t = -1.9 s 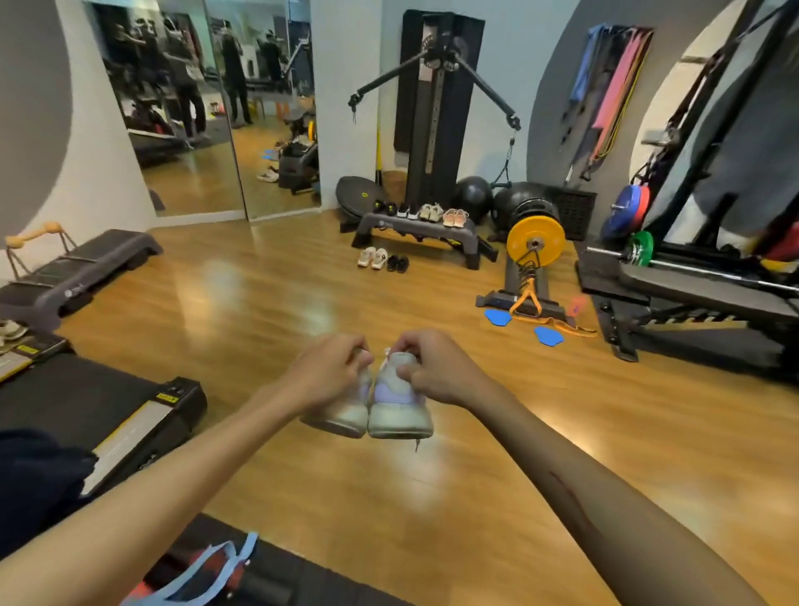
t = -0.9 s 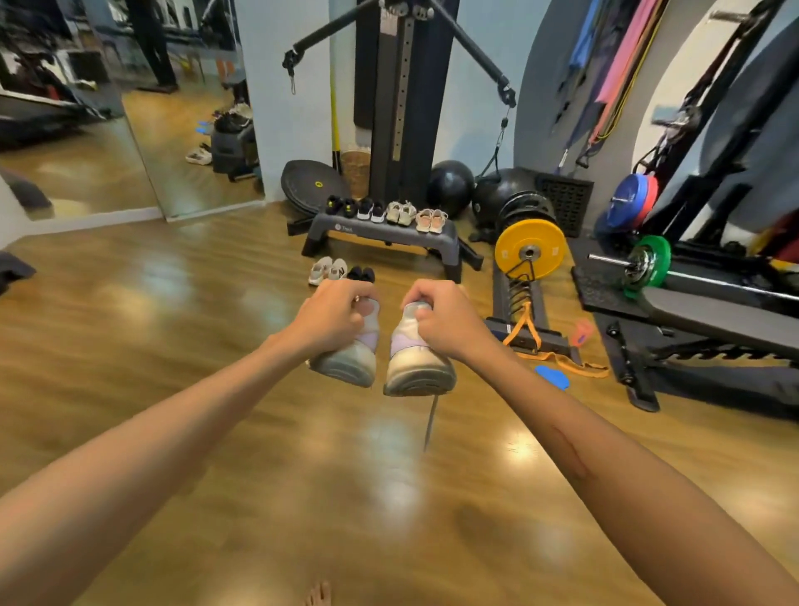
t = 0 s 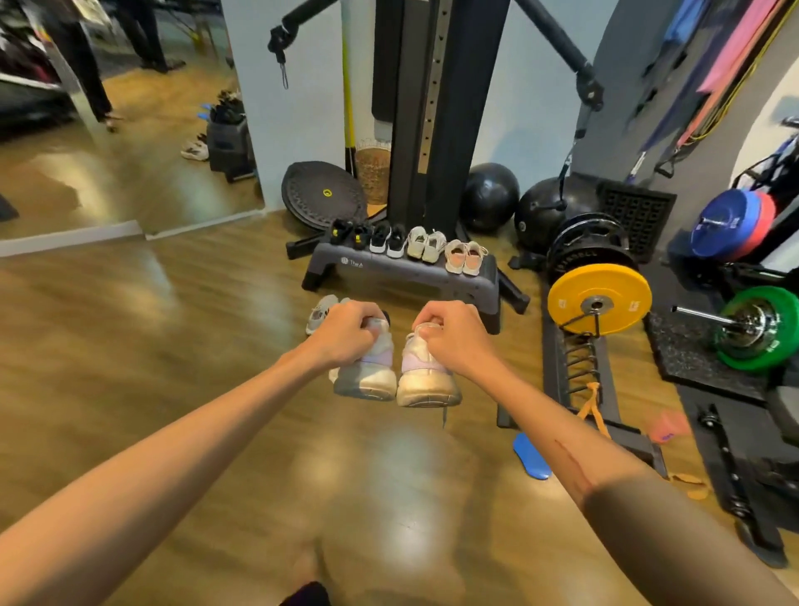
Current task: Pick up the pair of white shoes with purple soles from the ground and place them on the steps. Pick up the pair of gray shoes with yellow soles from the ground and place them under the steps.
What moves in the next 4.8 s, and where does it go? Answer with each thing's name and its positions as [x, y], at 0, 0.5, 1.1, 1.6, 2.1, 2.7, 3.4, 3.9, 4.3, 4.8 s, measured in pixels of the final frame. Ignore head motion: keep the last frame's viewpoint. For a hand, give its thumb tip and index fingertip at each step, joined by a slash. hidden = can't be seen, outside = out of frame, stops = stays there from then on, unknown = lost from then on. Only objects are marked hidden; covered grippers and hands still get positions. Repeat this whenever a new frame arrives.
white sneaker with lilac heel: [367, 367] [369, 239] [413, 254] [407, 309] [405, 318] [433, 209] hidden hidden hidden hidden
white sneaker with lilac heel: [426, 374] [397, 246] [433, 259] [423, 313] [420, 325] [441, 212] hidden hidden hidden hidden
left hand: [374, 325]/[387, 326] [374, 248]/[386, 244] [405, 267]/[413, 263] [396, 317]/[405, 315] [407, 323]/[405, 323] [456, 184]/[458, 179] [533, 51]/[547, 38] [677, 68]/[713, 48] outside unknown
right hand: [427, 328]/[410, 332] [411, 260]/[401, 253] [437, 270]/[433, 267] [424, 325]/[421, 319] [418, 332]/[416, 332] [461, 187]/[459, 183] [542, 55]/[551, 52] [689, 76]/[713, 72] outside outside

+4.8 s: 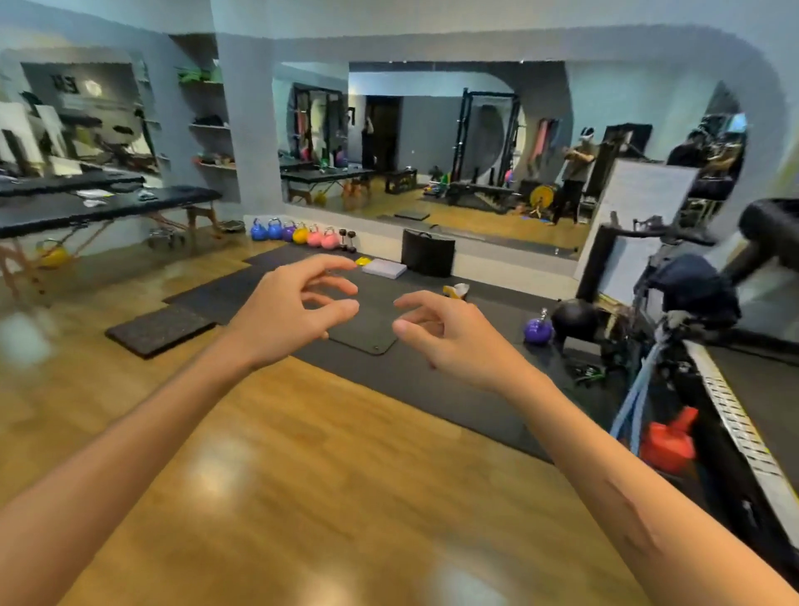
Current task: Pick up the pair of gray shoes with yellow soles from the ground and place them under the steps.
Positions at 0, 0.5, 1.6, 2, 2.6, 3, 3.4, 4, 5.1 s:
left hand: [354, 301]/[358, 261] [444, 261]/[449, 245] [472, 191]/[475, 185] [490, 181]/[494, 175] [493, 182]/[495, 178] [498, 185]/[500, 182] [496, 193]/[495, 191] [476, 221]/[473, 222] [455, 287]/[449, 290]
right hand: [395, 321]/[392, 304] [464, 272]/[463, 269] [500, 200]/[498, 197] [520, 200]/[514, 196] [507, 186]/[504, 183] [513, 184]/[510, 181] [507, 191]/[503, 189] [485, 222]/[478, 220] [474, 287]/[470, 285]

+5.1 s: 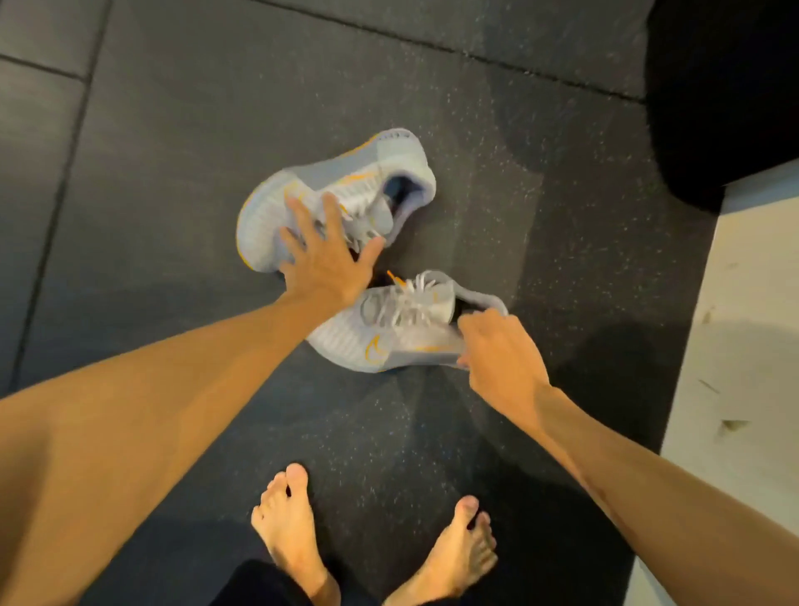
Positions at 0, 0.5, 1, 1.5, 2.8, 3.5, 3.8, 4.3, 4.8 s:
gray sneaker with yellow sole: [402, 325] [298, 291] [309, 301] [40, 72] hidden hidden hidden hidden hidden
gray sneaker with yellow sole: [340, 197] [307, 176] [298, 180] outside hidden hidden hidden hidden hidden
left hand: [374, 237]/[324, 195] [364, 304]/[363, 312] [398, 344]/[380, 334] [52, 46]/[73, 54] unknown
right hand: [468, 378]/[468, 349] [364, 353]/[359, 335] [391, 197]/[374, 164] [189, 15]/[224, 33] unknown

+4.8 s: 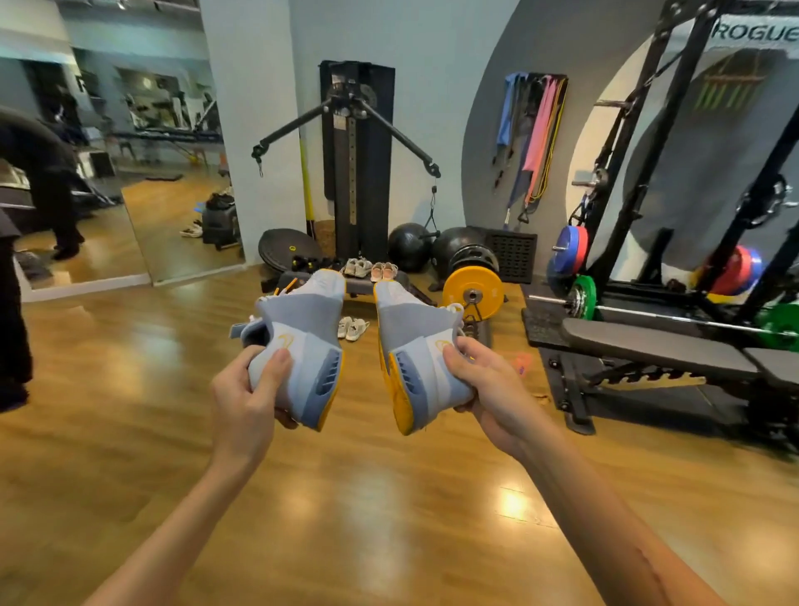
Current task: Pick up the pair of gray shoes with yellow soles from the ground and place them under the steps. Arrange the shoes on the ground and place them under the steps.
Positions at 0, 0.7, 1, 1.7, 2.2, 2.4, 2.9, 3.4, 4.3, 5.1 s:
gray sneaker with yellow sole: [301, 347] [299, 297] [329, 284] [342, 272] [370, 301] [374, 318] [376, 332] [375, 335] [384, 318] [381, 314]
gray sneaker with yellow sole: [418, 354] [346, 310] [358, 301] [360, 274] [386, 303] [389, 320] [388, 331] [388, 333] [397, 315] [392, 312]
left hand: [279, 345]/[282, 364] [289, 269]/[285, 288] [326, 258]/[321, 268] [338, 265]/[342, 262] [370, 301]/[371, 300] [369, 322]/[372, 320] [372, 338]/[374, 335] [355, 329]/[348, 327] stops
right hand: [438, 344]/[425, 347] [346, 292]/[343, 294] [356, 281]/[356, 283] [353, 272]/[354, 269] [379, 304]/[382, 302] [383, 325]/[385, 320] [377, 337]/[381, 336] [373, 333]/[378, 335] [385, 313]/[391, 313] [379, 318]/[385, 317]

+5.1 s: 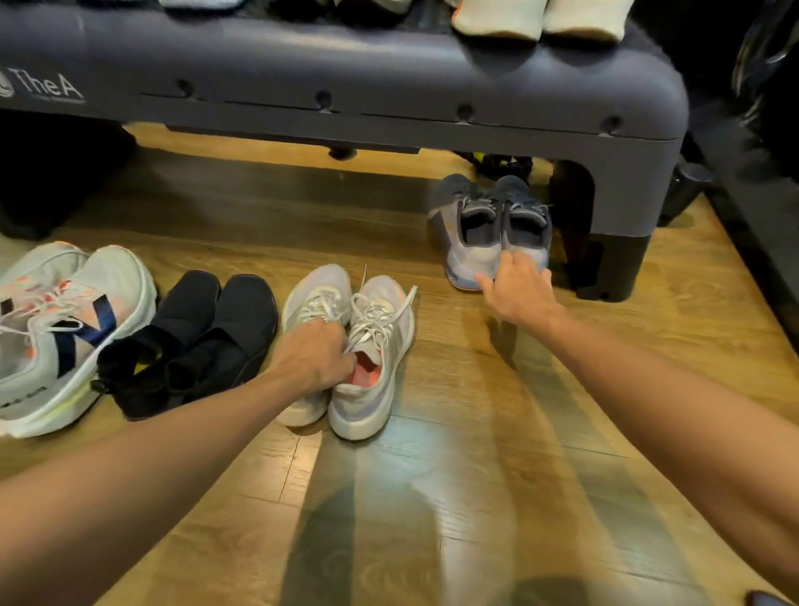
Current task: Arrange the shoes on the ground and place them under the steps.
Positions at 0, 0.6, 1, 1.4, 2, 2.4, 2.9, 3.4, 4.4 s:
white sneaker with lilac heel: [312, 327] [309, 339] [322, 313] [354, 209] [344, 217] [338, 223] stops
white sneaker with lilac heel: [372, 354] [378, 344] [382, 327] [409, 223] [400, 221] stops
black slip-on shoe: [160, 337] [160, 337] [160, 337] [160, 337] [160, 337] [160, 337] [159, 327] [181, 217] [215, 207]
black slip-on shoe: [227, 337] [227, 337] [227, 337] [227, 337] [227, 337] [227, 337] [227, 330] [226, 215] [260, 207]
left hand: [350, 353]/[330, 365] [328, 384]/[307, 359] [338, 354]/[346, 324] [365, 241]/[370, 216] [337, 259]/[347, 226] [210, 293]/[195, 309] [150, 413]/[152, 391] [172, 268]/[184, 248] [220, 253]/[221, 219]
right hand: [482, 273]/[508, 265] [333, 413]/[341, 372] [361, 377]/[358, 373] [420, 255]/[413, 256] [399, 252]/[410, 229] [217, 328]/[238, 313] [164, 420]/[184, 380] [227, 263]/[227, 243] [263, 250]/[257, 227]

